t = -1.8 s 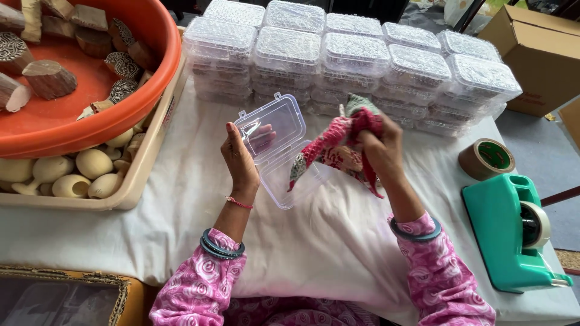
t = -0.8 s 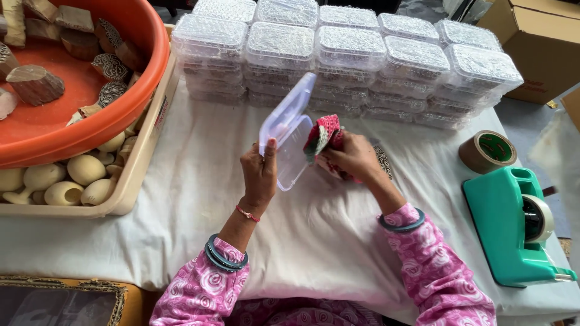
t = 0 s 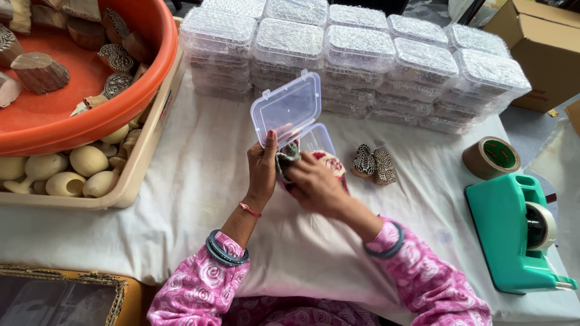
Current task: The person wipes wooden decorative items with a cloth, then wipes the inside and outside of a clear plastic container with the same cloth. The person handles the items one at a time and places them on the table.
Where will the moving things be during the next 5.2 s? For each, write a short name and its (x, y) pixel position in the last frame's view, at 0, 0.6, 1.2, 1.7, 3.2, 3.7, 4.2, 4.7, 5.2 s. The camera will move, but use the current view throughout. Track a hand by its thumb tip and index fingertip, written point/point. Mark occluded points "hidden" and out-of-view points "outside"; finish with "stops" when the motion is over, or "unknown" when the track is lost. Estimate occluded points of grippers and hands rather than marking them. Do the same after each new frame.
clear plastic hinged container: (295, 127) (295, 129) (301, 132) (242, 121) (294, 129) (285, 122) (261, 112) (308, 138) (312, 168)
red and green patterned cloth: (313, 168) (300, 183) (320, 175) (311, 166) (298, 194) (288, 192) (314, 175) (339, 160) (353, 147)
left hand: (270, 132)/(290, 127) (273, 131)/(289, 127) (279, 138)/(290, 137) (214, 126)/(236, 117) (266, 129)/(275, 116) (268, 133)/(275, 127) (246, 125)/(254, 119) (283, 136)/(295, 128) (301, 159)/(305, 162)
right hand: (291, 188)/(288, 173) (293, 201)/(283, 182) (306, 184)/(298, 163) (319, 173)/(316, 153) (300, 189)/(287, 172) (295, 192)/(280, 168) (328, 164)/(317, 151) (345, 145)/(342, 129) (348, 136)/(345, 124)

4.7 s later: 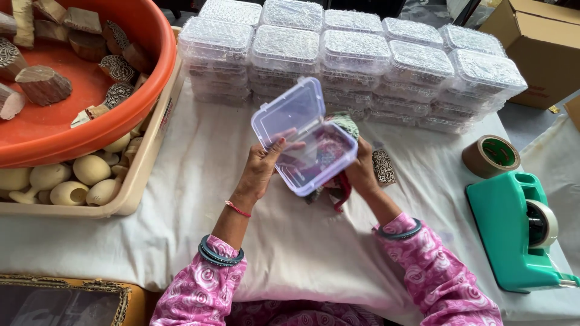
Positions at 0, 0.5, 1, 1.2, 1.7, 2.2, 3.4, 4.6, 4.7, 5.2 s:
clear plastic hinged container: (304, 138) (309, 167) (318, 194) (317, 196) (299, 156) (308, 145) (316, 140) stops
red and green patterned cloth: (337, 158) (350, 146) (313, 154) (313, 162) (401, 183) (447, 202) stops
left hand: (279, 136)/(291, 128) (298, 159)/(303, 161) (307, 176)/(311, 166) (308, 182)/(312, 162) (288, 150)/(290, 141) (298, 128)/(286, 119) outside/(428, 308) outside (503, 257)/(479, 209) (287, 149)/(269, 122)
right hand: (342, 144)/(338, 128) (345, 134)/(342, 122) (329, 142)/(304, 145) (324, 148)/(302, 153) (428, 149)/(419, 152) (340, 201)/(341, 174) (326, 185)/(324, 173) (328, 189)/(326, 179) (330, 183)/(328, 174) (381, 155)/(382, 139)

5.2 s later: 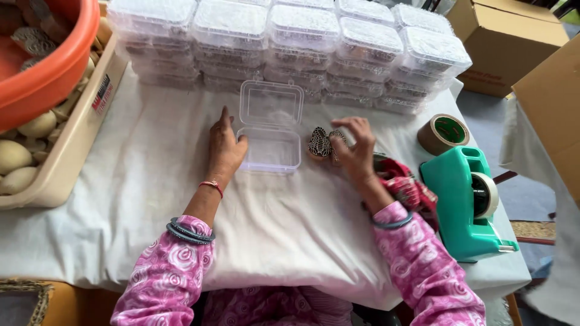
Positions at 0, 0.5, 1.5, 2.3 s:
carved wooden printing block: (338, 147) (342, 148) (351, 152) (275, 151)
left hand: (244, 135)/(224, 107) (244, 145)/(233, 111) (263, 159)/(247, 120) (266, 180)/(255, 121)
right hand: (333, 138)/(335, 122) (314, 167)/(320, 126) (339, 169)/(337, 130) (267, 171)/(254, 136)

